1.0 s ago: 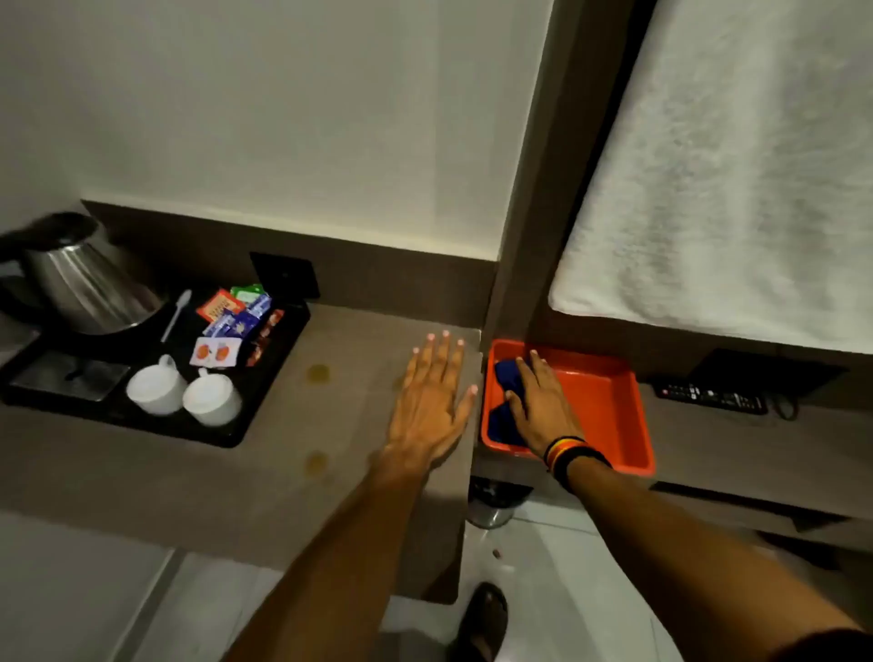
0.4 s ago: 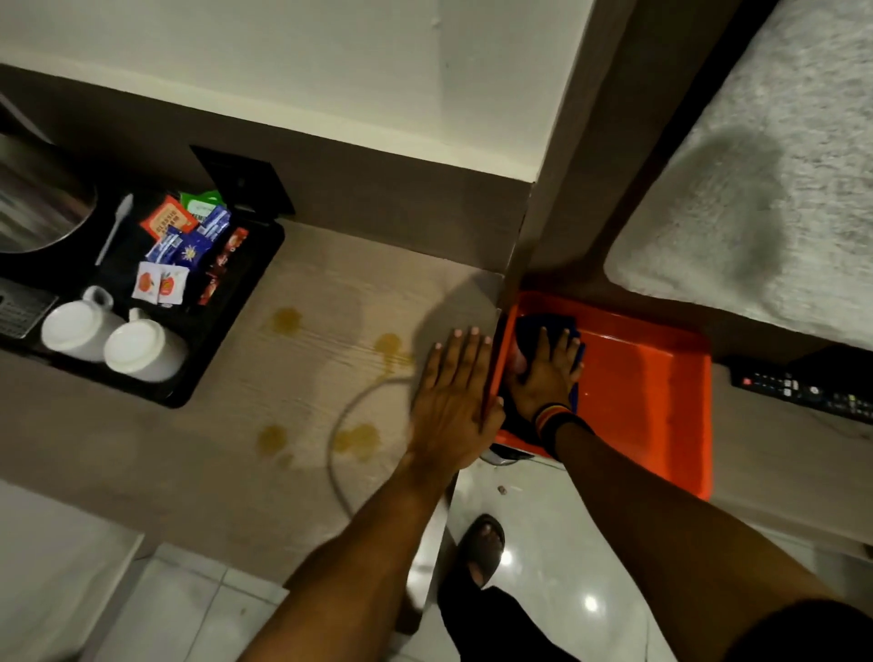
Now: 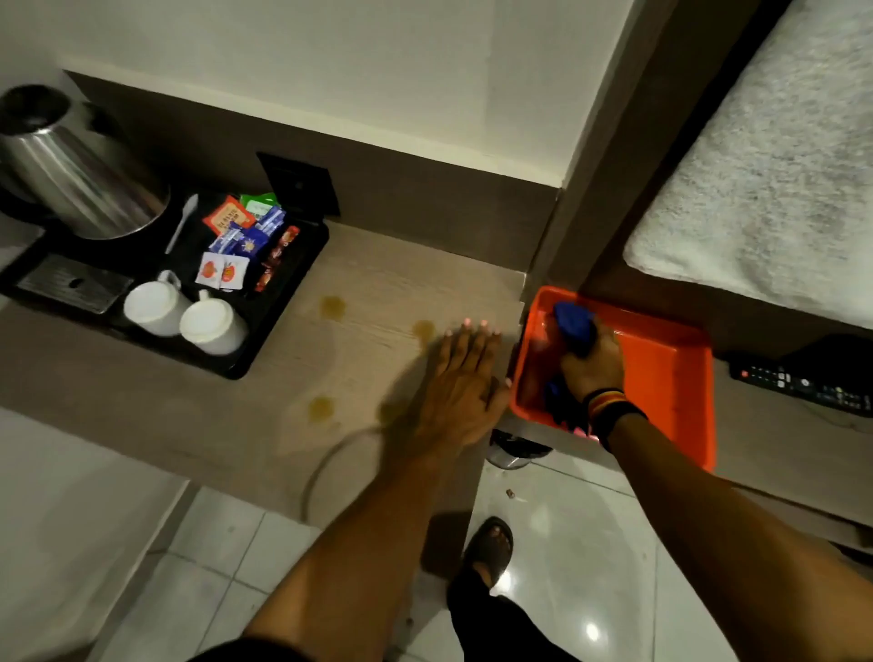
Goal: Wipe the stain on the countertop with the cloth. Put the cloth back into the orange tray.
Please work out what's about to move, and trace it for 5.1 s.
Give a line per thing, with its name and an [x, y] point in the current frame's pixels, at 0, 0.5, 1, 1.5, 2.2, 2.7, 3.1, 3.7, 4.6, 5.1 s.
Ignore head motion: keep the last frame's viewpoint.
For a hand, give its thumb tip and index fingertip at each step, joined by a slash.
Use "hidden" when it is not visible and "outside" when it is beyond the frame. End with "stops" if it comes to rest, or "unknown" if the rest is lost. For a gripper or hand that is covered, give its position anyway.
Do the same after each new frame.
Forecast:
blue cloth: [572, 362] [413, 456] [363, 418] [364, 406] [424, 345] [414, 318] [377, 380] [368, 438] [478, 470] [562, 359]
left hand: [507, 380]/[494, 330] [302, 415]/[282, 369] [281, 435]/[257, 390] [274, 436]/[257, 394] [281, 406]/[235, 378] [281, 406]/[241, 376] [280, 405]/[238, 379] [254, 412]/[221, 380] [350, 424]/[318, 388] [513, 343]/[493, 302]
right hand: [561, 347]/[577, 322] [375, 463]/[409, 412] [339, 415]/[337, 374] [349, 402]/[343, 365] [415, 340]/[420, 306] [409, 308]/[409, 281] [372, 378]/[348, 356] [356, 436]/[336, 406] [493, 461]/[472, 415] [573, 346]/[582, 320]

